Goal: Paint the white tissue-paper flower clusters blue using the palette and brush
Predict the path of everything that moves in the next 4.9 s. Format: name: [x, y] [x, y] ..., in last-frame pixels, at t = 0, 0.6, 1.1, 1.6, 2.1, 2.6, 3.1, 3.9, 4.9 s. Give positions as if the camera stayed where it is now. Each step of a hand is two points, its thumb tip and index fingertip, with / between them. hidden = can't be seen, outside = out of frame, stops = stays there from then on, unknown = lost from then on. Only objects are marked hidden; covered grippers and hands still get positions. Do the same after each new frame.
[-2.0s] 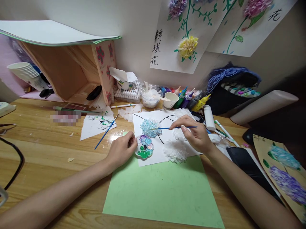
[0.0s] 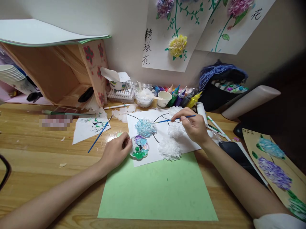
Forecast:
blue-handled paintbrush: [174, 120] [174, 119] [173, 120] [173, 120] [172, 120] [179, 126] [176, 129] [175, 128] [168, 147]
right hand: [180, 116]/[173, 123] [179, 117]/[171, 123] [179, 117]/[172, 123] [180, 117]/[172, 123] [178, 118]/[170, 123] [186, 125]/[179, 126] [181, 130]/[174, 130] [181, 129]/[174, 130] [175, 148]/[163, 149]

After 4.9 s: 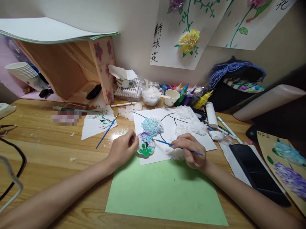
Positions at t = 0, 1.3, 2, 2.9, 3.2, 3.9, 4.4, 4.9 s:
blue-handled paintbrush: [177, 147] [181, 125] [184, 124] [184, 125] [184, 125] [186, 126] stops
right hand: [185, 148]/[172, 149] [188, 124]/[181, 125] [193, 123]/[184, 125] [190, 123]/[182, 125] [191, 124]/[183, 125] [195, 125]/[185, 128] stops

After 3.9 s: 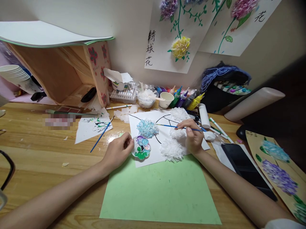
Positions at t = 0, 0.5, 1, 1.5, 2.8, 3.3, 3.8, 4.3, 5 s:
blue-handled paintbrush: [179, 128] [180, 128] [181, 127] [177, 137] [182, 122] [179, 124] [179, 124] [180, 124] [181, 125]
right hand: [188, 127]/[179, 130] [188, 127]/[178, 130] [187, 127]/[178, 130] [185, 136]/[177, 139] [192, 119]/[184, 123] [190, 120]/[181, 124] [189, 120]/[180, 124] [190, 121]/[181, 124] [191, 123]/[182, 126]

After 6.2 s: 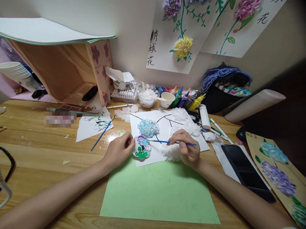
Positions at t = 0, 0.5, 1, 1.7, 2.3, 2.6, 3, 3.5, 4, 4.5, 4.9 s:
blue-handled paintbrush: [172, 142] [181, 133] [184, 126] [181, 127] [181, 127] [181, 127] [182, 127] [181, 127] [185, 127] [172, 141] [186, 126]
right hand: [178, 140]/[169, 145] [190, 130]/[181, 133] [192, 123]/[185, 127] [190, 125]/[183, 130] [192, 125]/[184, 130] [191, 125]/[183, 130] [191, 125]/[183, 130] [191, 124]/[183, 129] [195, 126]/[187, 131] [178, 140]/[170, 144] [196, 124]/[187, 129]

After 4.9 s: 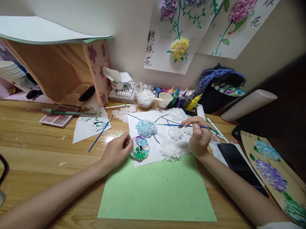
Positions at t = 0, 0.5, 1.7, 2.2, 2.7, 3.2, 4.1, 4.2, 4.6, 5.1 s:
blue-handled paintbrush: [183, 126] [180, 126] [167, 145] [184, 125] [181, 127] [182, 128] [182, 127] [182, 128] [182, 129] [179, 132]
right hand: [193, 124]/[184, 129] [188, 123]/[179, 128] [176, 142]/[169, 148] [195, 126]/[186, 130] [190, 125]/[183, 129] [192, 125]/[184, 130] [191, 126]/[182, 130] [192, 126]/[184, 130] [192, 126]/[183, 131] [186, 131]/[179, 134]

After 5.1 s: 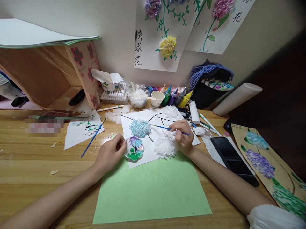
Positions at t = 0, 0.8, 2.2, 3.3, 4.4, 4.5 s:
blue-handled paintbrush: [171, 130] [172, 130] [173, 131] [172, 129] [177, 126] [177, 132]
right hand: [177, 129]/[171, 132] [183, 130]/[175, 133] [182, 132]/[175, 135] [181, 126]/[174, 131] [189, 124]/[183, 129] [187, 128]/[180, 133]

